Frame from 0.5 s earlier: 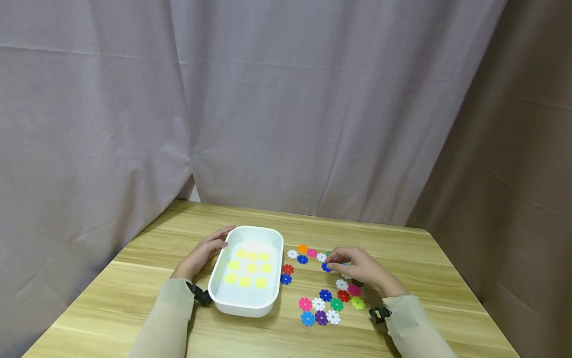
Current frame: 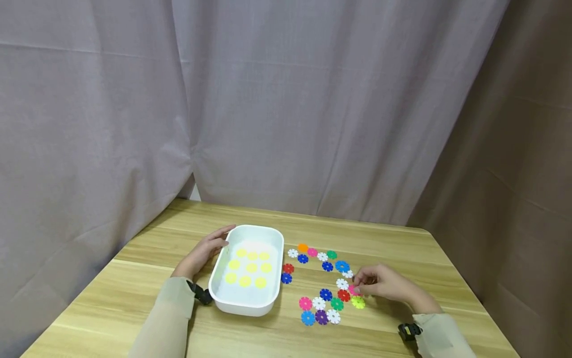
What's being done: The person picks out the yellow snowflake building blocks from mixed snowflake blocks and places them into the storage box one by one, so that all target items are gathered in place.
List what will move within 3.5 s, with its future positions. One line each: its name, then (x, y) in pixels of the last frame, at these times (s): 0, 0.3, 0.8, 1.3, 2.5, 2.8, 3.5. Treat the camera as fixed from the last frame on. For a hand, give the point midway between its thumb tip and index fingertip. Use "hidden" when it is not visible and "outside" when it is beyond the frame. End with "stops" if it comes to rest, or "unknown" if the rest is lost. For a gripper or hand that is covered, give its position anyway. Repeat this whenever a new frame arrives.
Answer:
yellow snowflake block: (358, 302) (358, 302) (358, 302) (360, 301) (362, 294) (358, 291) (310, 271)
right hand: (364, 288) (368, 294) (369, 296) (372, 297) (374, 289) (371, 285) (323, 267)

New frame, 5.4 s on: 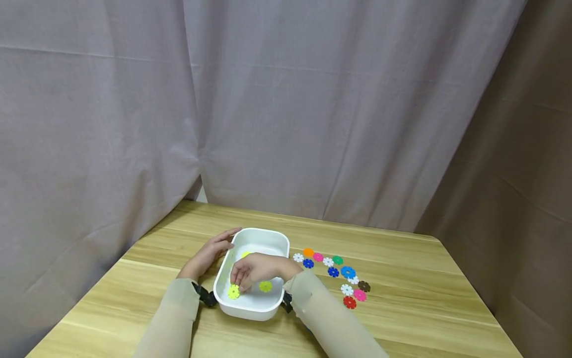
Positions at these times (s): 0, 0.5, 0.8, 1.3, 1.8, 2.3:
right hand: (248, 287) (247, 285) (247, 284) (247, 283) (249, 280) (261, 273)

